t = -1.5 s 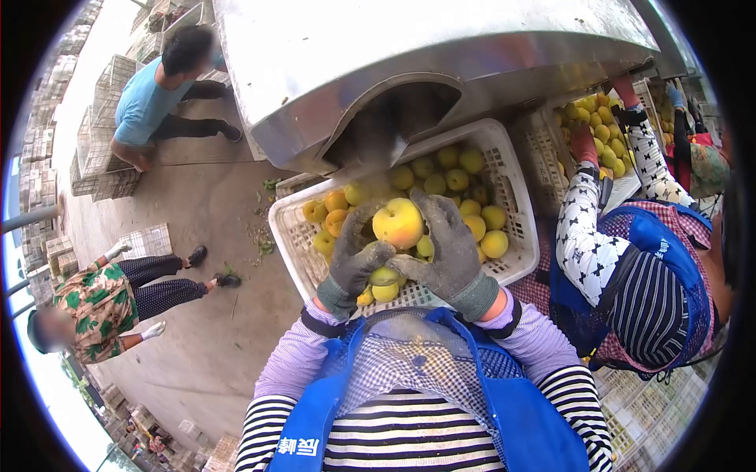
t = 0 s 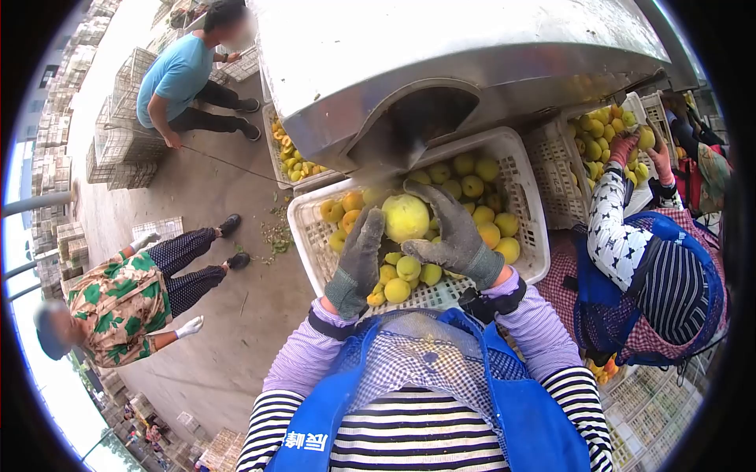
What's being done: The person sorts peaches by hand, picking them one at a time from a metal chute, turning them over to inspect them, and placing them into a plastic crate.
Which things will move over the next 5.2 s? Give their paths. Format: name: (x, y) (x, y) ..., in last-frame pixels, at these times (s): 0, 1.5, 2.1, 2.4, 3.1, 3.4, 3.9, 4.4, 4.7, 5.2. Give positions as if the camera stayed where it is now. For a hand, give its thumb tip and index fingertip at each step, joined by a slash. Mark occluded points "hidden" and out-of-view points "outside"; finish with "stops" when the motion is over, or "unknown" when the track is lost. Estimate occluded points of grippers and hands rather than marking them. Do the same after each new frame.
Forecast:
yellow peach: hidden hidden (518, 261) (514, 268) (489, 241) (492, 218) hidden hidden hidden hidden
green peach: hidden hidden hidden (462, 240) (453, 235) (446, 214) (434, 234) (471, 247) (497, 216) hidden
yellow peach: hidden hidden hidden hidden (456, 279) (457, 261) (440, 279) (457, 284) (469, 263) (443, 255)
left hand: (372, 210)/(393, 198) (452, 214)/(444, 196) (467, 269)/(470, 241) (466, 249)/(457, 229) (441, 245)/(457, 222) (434, 223)/(452, 206) (433, 248)/(436, 228) (471, 271)/(454, 224) (473, 236)/(472, 206) (445, 242)/(433, 210)
right hand: (407, 251)/(410, 187) (499, 171)/(508, 147) (510, 276)/(523, 247) (514, 288)/(514, 249) (479, 266)/(505, 218) (476, 243)/(508, 195) (458, 163)/(477, 142) (471, 279)/(484, 220) (485, 239)/(504, 191) (448, 161)/(475, 130)

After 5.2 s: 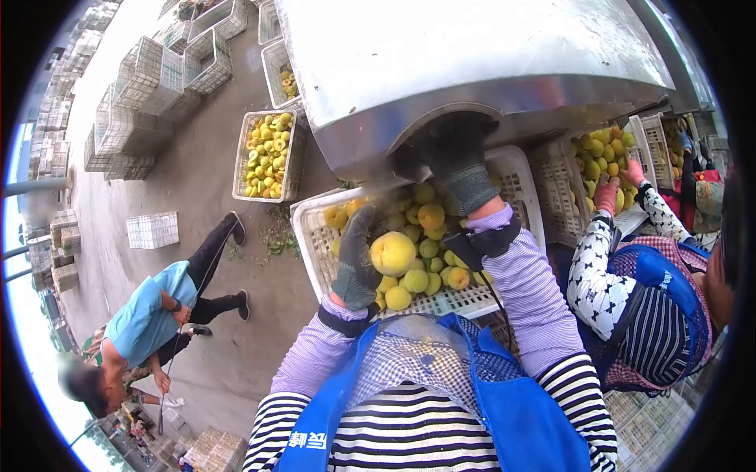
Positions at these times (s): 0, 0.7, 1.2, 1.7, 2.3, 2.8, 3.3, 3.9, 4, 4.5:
yellow peach: (392, 254) (415, 181) hidden hidden hidden hidden hidden hidden hidden hidden
orange-red peach: hidden hidden hidden hidden (427, 146) (389, 141) hidden hidden hidden hidden
yellow-green peach: hidden hidden hidden hidden (411, 190) (377, 228) (363, 220) (409, 216) (399, 222) (392, 165)
left hand: (393, 239)/(379, 204) (402, 178)/(403, 166) (386, 193)/(379, 182) (405, 214)/(405, 202) (421, 170)/(414, 143) (357, 188)/(378, 188) (337, 213)/(364, 201) (361, 209)/(382, 197) (366, 209)/(391, 195) (350, 203)/(366, 191)
right hand: (393, 148)/(422, 112) (411, 205)/(432, 160) (407, 123)/(421, 109) (425, 200)/(427, 177) (416, 172)/(441, 124) (378, 143)/(401, 125) (363, 245)/(370, 194) (402, 252)/(415, 188) (397, 253)/(413, 186) (382, 182)/(410, 148)

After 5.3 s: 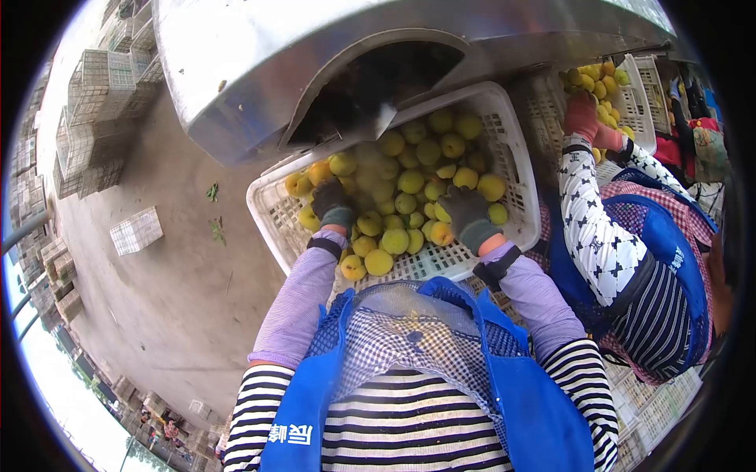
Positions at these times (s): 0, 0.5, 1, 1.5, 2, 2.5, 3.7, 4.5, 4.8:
yellow-green peach: (445, 210) (406, 204) (394, 201) hidden hidden hidden hidden hidden hidden
orange-red peach: hidden (382, 238) (376, 246) (351, 210) (345, 204) (373, 164) hidden hidden hidden
green peach: hidden hidden hidden hidden hidden hidden (398, 262) (359, 238) (354, 222)
left hand: (357, 196)/(336, 186) (387, 211)/(398, 187) (366, 212)/(365, 183) (351, 194)/(335, 158) (347, 205)/(343, 171) (332, 161)/(351, 140) (401, 232)/(404, 210) (358, 225)/(341, 193) (366, 240)/(353, 196)
right hand: (453, 214)/(445, 199) (425, 223)/(412, 160) (383, 231)/(408, 165) (331, 94)/(359, 57) (346, 240)/(356, 158) (365, 199)/(387, 126) (421, 248)/(422, 198) (347, 118)/(369, 93) (362, 269)/(368, 179)

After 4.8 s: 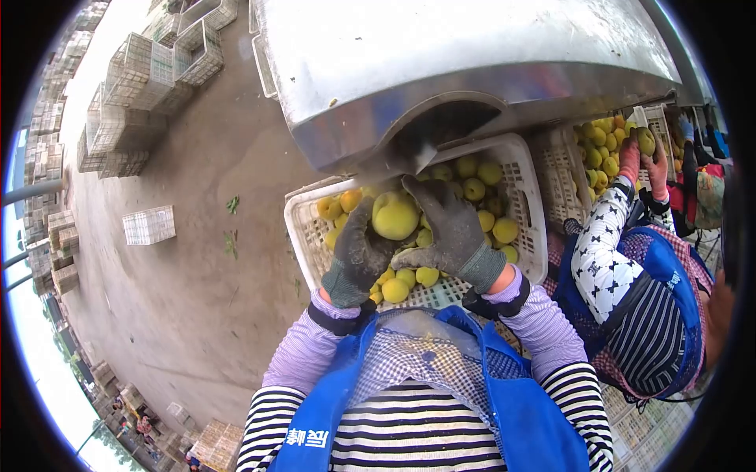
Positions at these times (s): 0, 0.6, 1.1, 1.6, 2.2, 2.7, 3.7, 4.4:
green peach: (395, 215) (411, 128) hidden hidden hidden hidden hidden hidden
green peach: hidden hidden hidden (447, 184) (449, 187) (409, 126) hidden hidden
green peach: hidden hidden hidden (414, 235) (423, 218) (394, 215) (438, 169) hidden
left hand: (405, 230)/(396, 193) (373, 191)/(403, 190) (411, 239)/(407, 231) (416, 233)/(421, 229) (419, 186)/(419, 179) (393, 201)/(398, 180) (414, 168)/(412, 147) (383, 177)/(391, 167)
right hand: (395, 261)/(410, 179) (398, 139)/(420, 108) (473, 191)/(474, 181) (450, 197)/(450, 172) (441, 214)/(458, 158) (398, 136)/(423, 117) (422, 198)/(451, 131) (411, 109)/(432, 92)

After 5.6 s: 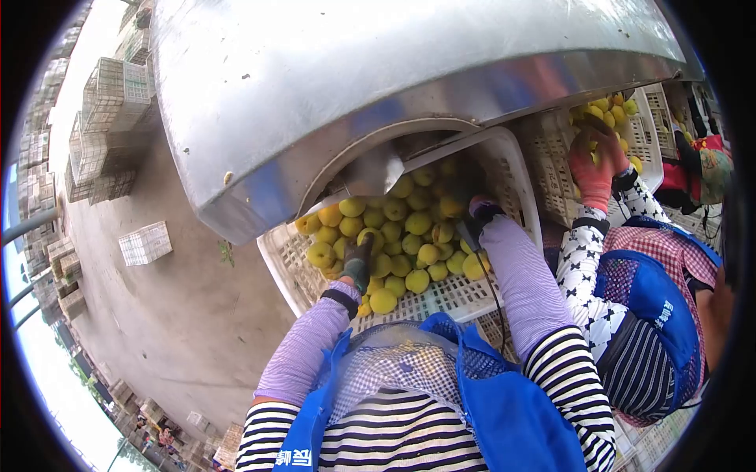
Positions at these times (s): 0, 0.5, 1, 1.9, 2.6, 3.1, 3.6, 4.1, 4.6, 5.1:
large yellow-green peach: hidden (414, 205) (379, 284) (360, 260) hidden hidden hidden hidden hidden hidden
yellow-green peach: (370, 241) (367, 248) (353, 307) (345, 308) (343, 277) (362, 266) (372, 271) hidden hidden hidden
left hand: (369, 233)/(356, 235) (361, 251)/(374, 235) (347, 286)/(362, 265) (336, 284)/(330, 243) (309, 275)/(344, 246) (339, 264)/(350, 236) (354, 280)/(340, 249) (326, 259)/(338, 238) (369, 258)/(377, 252) (378, 259)/(385, 253)
right hand: (443, 172)/(453, 150) (424, 220)/(424, 188) (378, 311)/(382, 254) (359, 284)/(377, 227) (347, 287)/(349, 224) (370, 316)/(389, 244) (370, 311)/(383, 229) (349, 173)/(368, 136) (444, 196)/(447, 183) (478, 207)/(480, 201)

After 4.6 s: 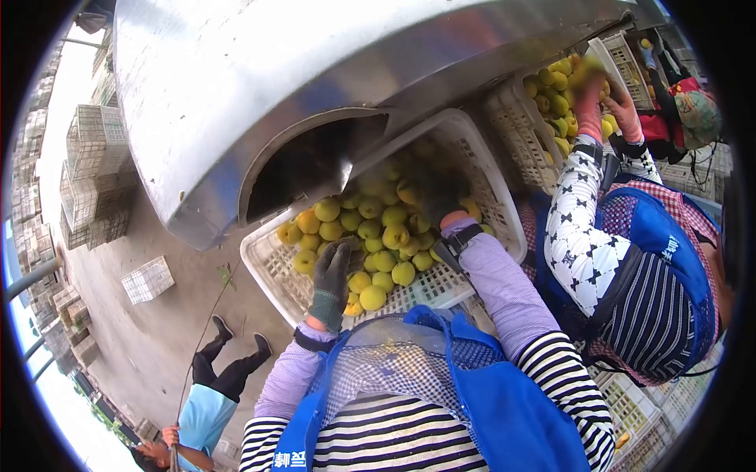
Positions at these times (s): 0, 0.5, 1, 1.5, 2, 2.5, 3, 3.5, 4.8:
yellow peach: hidden hidden hidden (420, 215) (411, 247) (363, 265) hidden hidden hidden
yellow-green peach: hidden hidden hidden hidden hidden (337, 297) (300, 280) (315, 290) hidden
left hand: (344, 246)/(353, 241) (356, 248)/(363, 242) (342, 248)/(362, 241) (235, 288)/(211, 281) (397, 240)/(395, 221) (354, 289)/(337, 260) (275, 281)/(290, 252) (278, 274)/(312, 261) (365, 270)/(363, 258)
right hand: (416, 180)/(417, 167) (450, 184)/(452, 179) (357, 274)/(351, 263) (416, 230)/(414, 197) (417, 268)/(415, 223) (362, 294)/(370, 239) (278, 181)/(305, 138) (315, 333)/(307, 252) (401, 248)/(395, 237)

